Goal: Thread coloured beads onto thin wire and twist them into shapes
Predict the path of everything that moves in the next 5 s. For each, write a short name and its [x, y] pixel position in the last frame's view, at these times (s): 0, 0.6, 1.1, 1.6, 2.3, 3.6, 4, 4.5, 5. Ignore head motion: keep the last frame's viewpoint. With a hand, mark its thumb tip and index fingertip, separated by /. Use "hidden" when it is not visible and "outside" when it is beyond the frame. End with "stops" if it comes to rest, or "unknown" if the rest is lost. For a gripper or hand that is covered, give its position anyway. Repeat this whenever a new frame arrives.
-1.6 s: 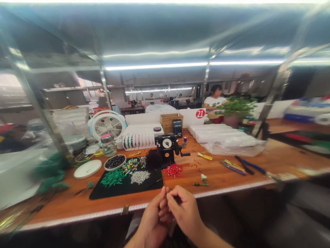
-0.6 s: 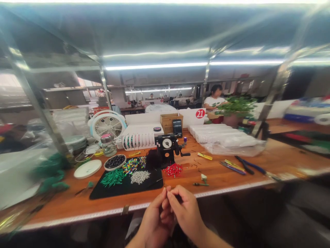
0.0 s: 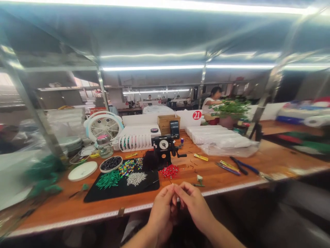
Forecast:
thin dark wire with beads: [175, 194] [174, 189] [171, 191] [174, 188] [170, 185] [166, 194] stops
left hand: [174, 185]/[175, 196] [176, 190]/[177, 191] [169, 191]/[170, 193] [173, 186]/[175, 189] [162, 178]/[164, 186] [152, 192]/[152, 195] stops
right hand: [176, 186]/[179, 197] [176, 185]/[179, 194] [176, 190]/[177, 194] [178, 187]/[176, 190] [178, 188]/[178, 194] [180, 194]/[179, 197] [180, 193]/[179, 194] stops

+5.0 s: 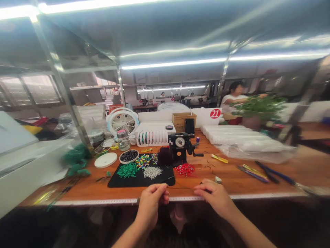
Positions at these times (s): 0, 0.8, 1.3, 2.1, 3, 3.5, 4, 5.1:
thin dark wire with beads: [181, 188] [192, 184] [190, 191] [189, 186] [183, 183] [182, 183] [183, 182] [186, 179]
left hand: [167, 184]/[167, 188] [168, 177]/[168, 172] [162, 166]/[162, 168] [168, 163]/[170, 165] [177, 179]/[167, 177] [177, 182]/[168, 182] [181, 183]/[178, 179] [184, 180]/[184, 180]
right hand: [195, 189]/[194, 190] [191, 186]/[193, 195] [190, 190]/[193, 200] [189, 187]/[191, 195] [180, 187]/[182, 194] [180, 187]/[183, 195] [183, 178]/[182, 180] [190, 178]/[185, 182]

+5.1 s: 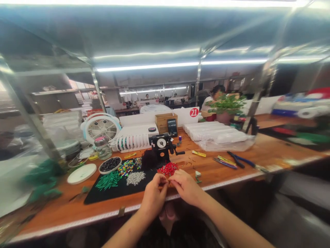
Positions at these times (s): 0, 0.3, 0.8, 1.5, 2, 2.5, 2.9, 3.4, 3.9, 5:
thin dark wire with beads: [169, 181] [170, 179] [170, 179] [171, 179] [172, 179] [171, 182] [173, 182] [174, 184] [174, 185] [176, 189]
left hand: [167, 183]/[167, 183] [168, 181]/[167, 182] [168, 181]/[167, 181] [169, 181]/[168, 181] [169, 181]/[168, 181] [168, 184]/[171, 185] [169, 183]/[174, 182] [172, 184]/[175, 190] [172, 186]/[173, 192] [175, 189]/[175, 194]
right hand: [173, 180]/[168, 185] [174, 178]/[169, 183] [174, 178]/[170, 181] [174, 178]/[171, 183] [175, 179]/[172, 183] [175, 181]/[173, 186] [176, 182]/[177, 188] [178, 184]/[178, 187] [177, 182]/[176, 187] [179, 187]/[180, 192]

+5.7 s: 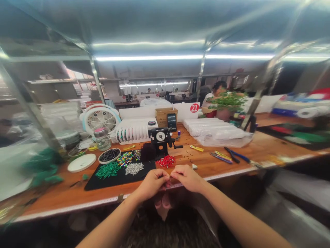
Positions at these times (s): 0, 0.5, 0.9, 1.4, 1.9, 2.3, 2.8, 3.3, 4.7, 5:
thin dark wire with beads: [170, 177] [171, 178] [171, 180] [170, 190] [171, 185] [174, 187] [171, 179] [163, 177] [159, 165] [161, 177]
green beaded wire piece: hidden hidden hidden hidden hidden [190, 175] [185, 178] [183, 177] [175, 183] [175, 183]
left hand: [171, 177]/[169, 182] [171, 178]/[171, 182] [173, 182]/[172, 187] [182, 193]/[181, 199] [184, 196]/[183, 201] [173, 188]/[173, 193] [163, 181]/[161, 185] [162, 180]/[161, 183] [160, 173]/[160, 174] [160, 174]/[156, 179]
right hand: [173, 174]/[174, 182] [174, 176]/[174, 181] [175, 178]/[175, 183] [168, 176]/[167, 177] [165, 170]/[164, 172] [179, 196]/[179, 201] [172, 196]/[169, 200] [171, 181]/[166, 174] [161, 159]/[161, 161] [159, 180]/[161, 185]

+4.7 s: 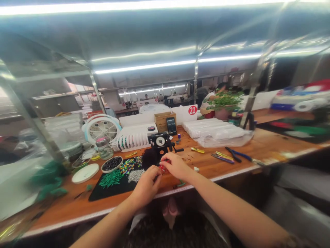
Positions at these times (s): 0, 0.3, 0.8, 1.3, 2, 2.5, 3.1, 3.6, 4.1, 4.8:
thin dark wire with beads: [161, 170] [163, 182] [159, 174] [159, 181] [157, 174] [158, 178] [159, 185] [157, 179] [157, 182] [155, 175]
left hand: [162, 178]/[162, 179] [162, 179]/[159, 184] [158, 181]/[162, 183] [157, 178]/[155, 182] [155, 182]/[160, 185] [159, 191]/[163, 190] [158, 183]/[156, 189] [154, 184]/[158, 185] unknown
right hand: [163, 164]/[163, 166] [162, 186]/[164, 190] [161, 169]/[159, 173] [159, 185]/[163, 189] [158, 169]/[156, 174] [160, 176]/[159, 180] [159, 191]/[160, 191] [159, 175]/[155, 180] [158, 186]/[161, 189] [156, 170]/[156, 173]

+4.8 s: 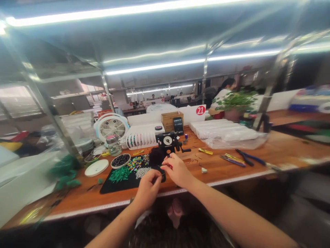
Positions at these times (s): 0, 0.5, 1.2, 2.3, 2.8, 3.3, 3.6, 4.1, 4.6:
thin dark wire with beads: [162, 172] [161, 174] [163, 172] [168, 170] [170, 170] stops
left hand: [162, 178]/[162, 181] [160, 177]/[162, 179] [160, 178]/[164, 180] [168, 172]/[169, 172] [170, 173]/[170, 175] [173, 176]/[172, 179] [173, 174]/[172, 176] stops
right hand: [163, 168]/[163, 171] [165, 177]/[160, 182] [164, 166]/[163, 170] [169, 164]/[169, 168] [169, 165]/[171, 168] [173, 173]/[173, 176] [171, 169]/[172, 173] [176, 171]/[176, 171] [175, 171]/[175, 170]

